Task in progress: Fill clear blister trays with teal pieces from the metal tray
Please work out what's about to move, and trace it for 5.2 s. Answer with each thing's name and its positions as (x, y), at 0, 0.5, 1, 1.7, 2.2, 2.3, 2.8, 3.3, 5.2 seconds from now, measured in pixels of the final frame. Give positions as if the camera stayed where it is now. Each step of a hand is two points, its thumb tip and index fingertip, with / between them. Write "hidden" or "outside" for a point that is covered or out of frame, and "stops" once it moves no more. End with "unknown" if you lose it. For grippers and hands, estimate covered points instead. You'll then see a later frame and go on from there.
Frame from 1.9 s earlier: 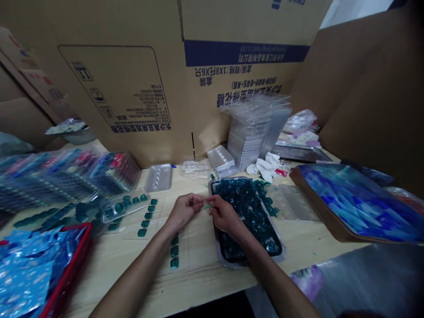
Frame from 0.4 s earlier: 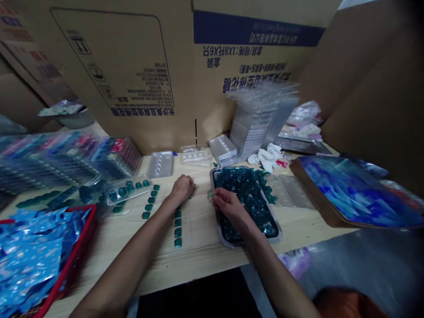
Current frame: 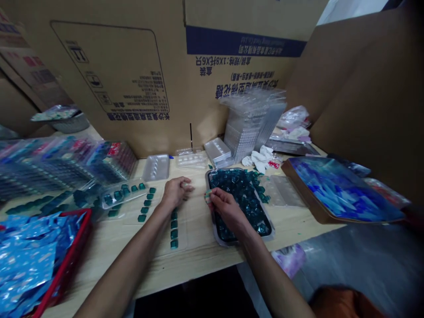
clear blister lid with five teal pieces: (174, 225) (174, 225) (174, 225) (174, 225) (174, 225) (174, 225) (174, 225) (174, 225) (85, 197)
small green and cream tile: hidden (189, 205) (182, 209) (159, 212) (153, 216) (161, 217) (169, 215) (121, 247) hidden
small green and cream tile: (208, 194) (196, 201) (188, 205) (185, 201) stops
left hand: (193, 188)/(191, 186) (197, 206)/(194, 199) (181, 213)/(181, 202) (158, 216)/(156, 201) (154, 220)/(153, 208) (161, 220)/(160, 210) (170, 221)/(166, 211) (124, 247)/(120, 241) (72, 201)/(67, 194)
right hand: (209, 195)/(211, 200) (198, 201)/(198, 204) (191, 208)/(193, 211) (201, 199)/(195, 196) (195, 192)/(194, 192) (193, 195)/(190, 196) (177, 217)/(177, 221) (189, 239)/(182, 236) (197, 168)/(192, 161)

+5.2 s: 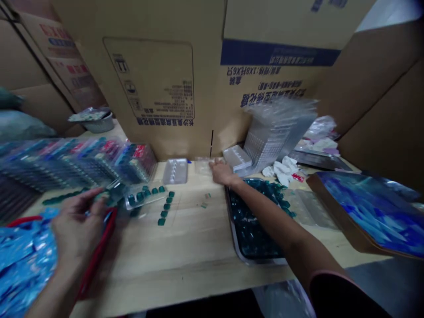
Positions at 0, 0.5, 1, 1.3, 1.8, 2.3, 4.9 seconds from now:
clear blister tray: (208, 165) (207, 182) (195, 206) (195, 251) (192, 248) (194, 253) (203, 235)
small green and cream tile: hidden hidden (141, 239) (132, 247) (183, 222) (191, 228) (193, 220)
left hand: (105, 197)/(100, 190) (189, 220)/(194, 213) (146, 242)/(140, 230) (137, 250)/(132, 240) (185, 226)/(184, 219) (187, 228)/(195, 233) (50, 269)/(30, 256)
right hand: (217, 173)/(211, 165) (220, 182)/(216, 181) (215, 205)/(208, 201) (225, 259)/(201, 255) (201, 301)/(196, 276) (208, 298)/(203, 277) (217, 244)/(208, 234)

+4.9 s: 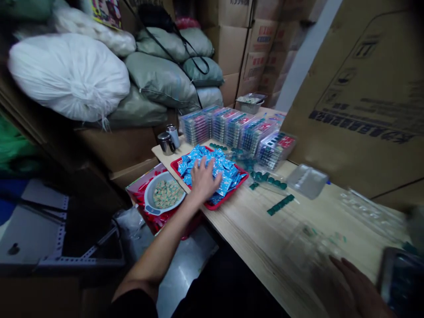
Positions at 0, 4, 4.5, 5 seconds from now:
clear blister lid with five teal pieces: (270, 181) (270, 181) (273, 174) (337, 218)
left hand: (223, 176)/(218, 163) (328, 294)/(344, 271) (279, 181)/(285, 175) (322, 208)/(342, 212)

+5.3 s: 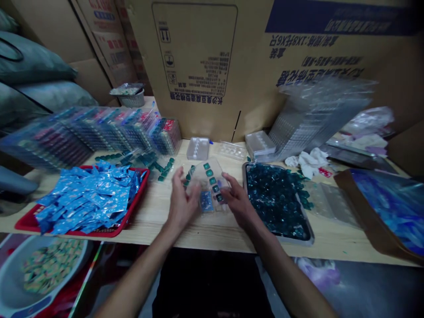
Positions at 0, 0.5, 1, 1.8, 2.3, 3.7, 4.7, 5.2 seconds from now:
clear blister lid with five teal pieces: (213, 182) (215, 196) (210, 190) (206, 185) (184, 149) (155, 123) (164, 119) (164, 119)
clear blister tray: (211, 200) (213, 197) (209, 192) (206, 188) (181, 145) (154, 124) (164, 120) (164, 120)
blue sachet: (207, 201) (208, 198) hidden hidden (174, 144) hidden (167, 119) (167, 119)
small blue tube: (220, 190) (220, 191) (217, 193) (212, 188) hidden hidden hidden hidden
left hand: (199, 181)/(185, 165) (208, 197)/(203, 186) (225, 213)/(212, 193) (213, 209)/(206, 190) (176, 166)/(175, 166) (155, 134)/(158, 126) (182, 197)/(187, 189) (185, 193)/(185, 187)
right hand: (220, 187)/(220, 173) (222, 201)/(220, 192) (224, 179)/(218, 177) (209, 187)/(209, 182) (194, 149)/(196, 146) (148, 109)/(153, 112) (250, 160)/(247, 159) (228, 155)/(227, 140)

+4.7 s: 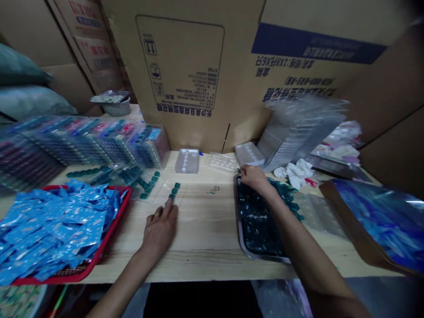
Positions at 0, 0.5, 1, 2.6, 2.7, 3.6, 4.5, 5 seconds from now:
clear blister tray: (222, 163) (221, 159) (201, 167) (208, 163) (208, 174) (189, 204) (198, 208) hidden
left hand: (171, 220)/(177, 209) (174, 215)/(174, 207) (187, 205)/(187, 199) (213, 161)/(212, 166) (215, 177)/(210, 178) (176, 216)/(173, 220) unknown
right hand: (242, 174)/(239, 173) (220, 169)/(218, 153) (206, 176)/(203, 162) (219, 168)/(215, 165) unknown

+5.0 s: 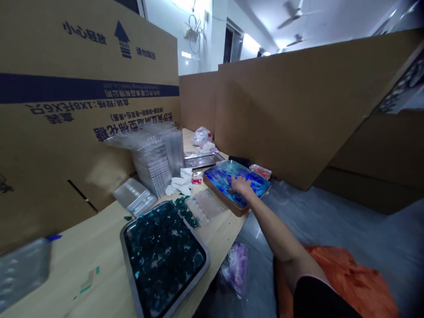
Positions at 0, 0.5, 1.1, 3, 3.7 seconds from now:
right hand: (230, 190)/(232, 179) (221, 180)/(227, 166) (225, 190)/(217, 179) (131, 205)/(125, 195) (149, 146)/(150, 136)

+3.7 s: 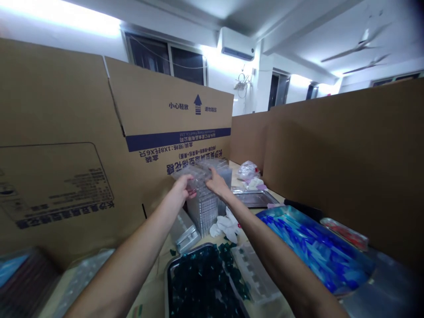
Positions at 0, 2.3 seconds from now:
bunch of clear blister trays: (199, 174) (143, 267)
left hand: (194, 179)/(192, 180) outside
right hand: (206, 181)/(207, 170) (272, 244)/(265, 229)

